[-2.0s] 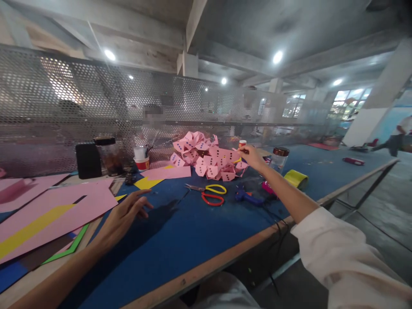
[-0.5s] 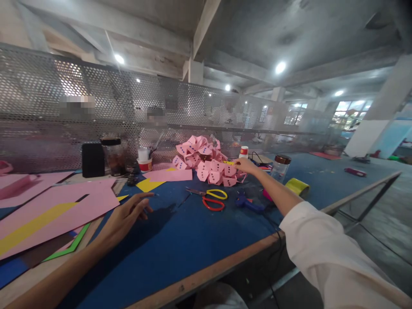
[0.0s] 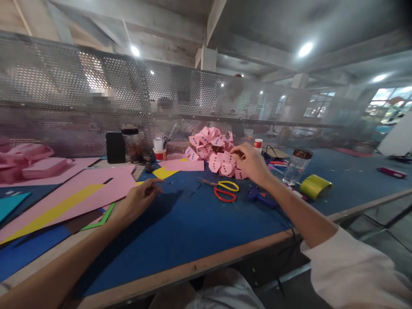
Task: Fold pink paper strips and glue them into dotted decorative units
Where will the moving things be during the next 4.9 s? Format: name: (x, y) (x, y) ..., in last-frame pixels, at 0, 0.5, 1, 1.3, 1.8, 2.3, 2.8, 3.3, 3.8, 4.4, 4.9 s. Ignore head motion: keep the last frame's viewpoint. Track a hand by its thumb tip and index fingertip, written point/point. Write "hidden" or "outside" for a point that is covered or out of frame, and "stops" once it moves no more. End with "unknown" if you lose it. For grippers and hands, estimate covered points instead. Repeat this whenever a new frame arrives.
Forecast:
pink triangular paper sheet: (103, 196) (103, 196) (103, 196) (103, 196) (103, 196) (103, 194) (108, 188) (170, 199) (173, 198) (174, 193) (173, 192)
left hand: (163, 187)/(162, 182) (162, 191)/(165, 190) (161, 199)/(170, 198) (161, 198)/(168, 196) (149, 191)/(144, 178) (136, 187)/(137, 184) (131, 178)/(134, 172) (167, 215)/(180, 209) (170, 213)/(179, 208) (158, 201)/(168, 197) (154, 198)/(161, 194)
right hand: (234, 155)/(230, 154) (193, 202)/(189, 203) (196, 205)/(188, 206) (195, 206)/(188, 207) (195, 198)/(191, 200) (194, 201)/(190, 202) (194, 200)/(190, 202) (197, 195)/(189, 186) (197, 195)/(192, 195) (204, 186)/(200, 174) (196, 192)/(195, 177)

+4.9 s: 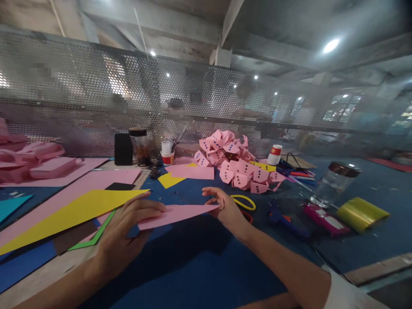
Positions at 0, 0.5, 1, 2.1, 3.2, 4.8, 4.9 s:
pink triangular paper sheet: (177, 214) (174, 211) (188, 210) (184, 214) (177, 230) stops
left hand: (153, 219)/(161, 216) (154, 215)/(161, 210) (163, 216)/(170, 212) (164, 218)/(172, 214) (169, 214)/(172, 191) (168, 218)/(158, 220) (164, 217)/(153, 226)
right hand: (205, 210)/(204, 191) (207, 200)/(205, 200) (208, 216)/(198, 208) (205, 214)/(198, 213) (188, 246)/(185, 219) (197, 220)/(204, 218) (201, 215)/(212, 225)

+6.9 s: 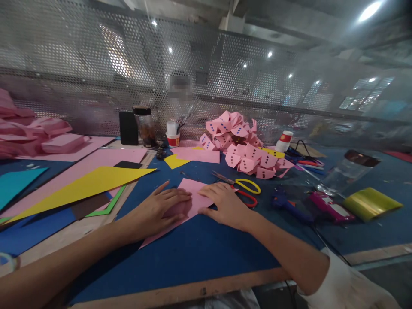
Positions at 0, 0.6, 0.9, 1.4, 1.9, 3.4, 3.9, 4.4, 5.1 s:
left hand: (183, 216)/(193, 199) (180, 212)/(190, 193) (184, 219)/(194, 200) (181, 208)/(186, 208) (181, 206)/(183, 208) (182, 208)/(176, 211) (182, 208)/(175, 211) (183, 207)/(178, 210) (181, 207)/(171, 211)
right hand: (198, 213)/(198, 194) (198, 207)/(200, 193) (197, 209)/(200, 203) (200, 208)/(200, 208) (200, 208)/(200, 207) (201, 204)/(208, 204) (204, 204)/(209, 204) (205, 204)/(211, 205) (206, 204)/(213, 204)

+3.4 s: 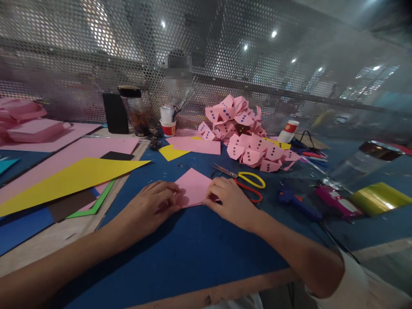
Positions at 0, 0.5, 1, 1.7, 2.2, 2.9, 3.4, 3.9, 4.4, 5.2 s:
left hand: (180, 206)/(174, 208) (181, 206)/(172, 208) (181, 205)/(176, 207) (179, 204)/(168, 209) (176, 205)/(169, 207) (173, 205)/(168, 209) (173, 204)/(167, 208) (172, 202)/(174, 200) (172, 201)/(165, 205) (170, 202)/(162, 205)
right hand: (202, 201)/(209, 200) (205, 201)/(210, 200) (206, 200)/(212, 201) (207, 200)/(215, 200) (210, 199)/(216, 199) (212, 198)/(218, 198) stops

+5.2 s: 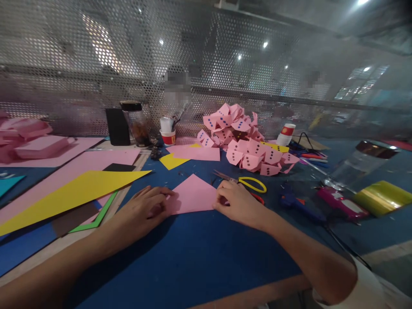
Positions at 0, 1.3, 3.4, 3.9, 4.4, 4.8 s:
left hand: (172, 211)/(164, 214) (165, 210)/(154, 213) unknown
right hand: (215, 203)/(221, 205) (219, 202)/(225, 204) (223, 203)/(227, 203) (229, 202)/(228, 202) (233, 200)/(228, 202) (225, 204)/(226, 204)

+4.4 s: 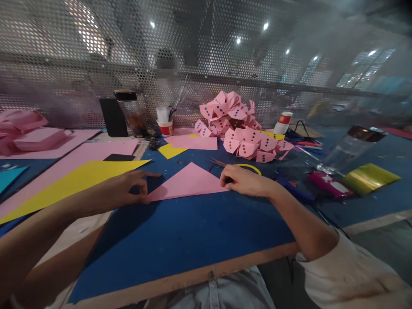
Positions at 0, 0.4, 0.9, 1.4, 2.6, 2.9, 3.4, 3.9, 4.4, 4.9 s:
right hand: (229, 185)/(224, 187) (221, 189)/(222, 188) (206, 195)/(210, 191) (196, 194)/(202, 192) (207, 189)/(208, 189) (207, 189)/(208, 189) (211, 188)/(211, 188) (214, 188)/(214, 189) (215, 187)/(216, 188) (218, 187)/(219, 190)

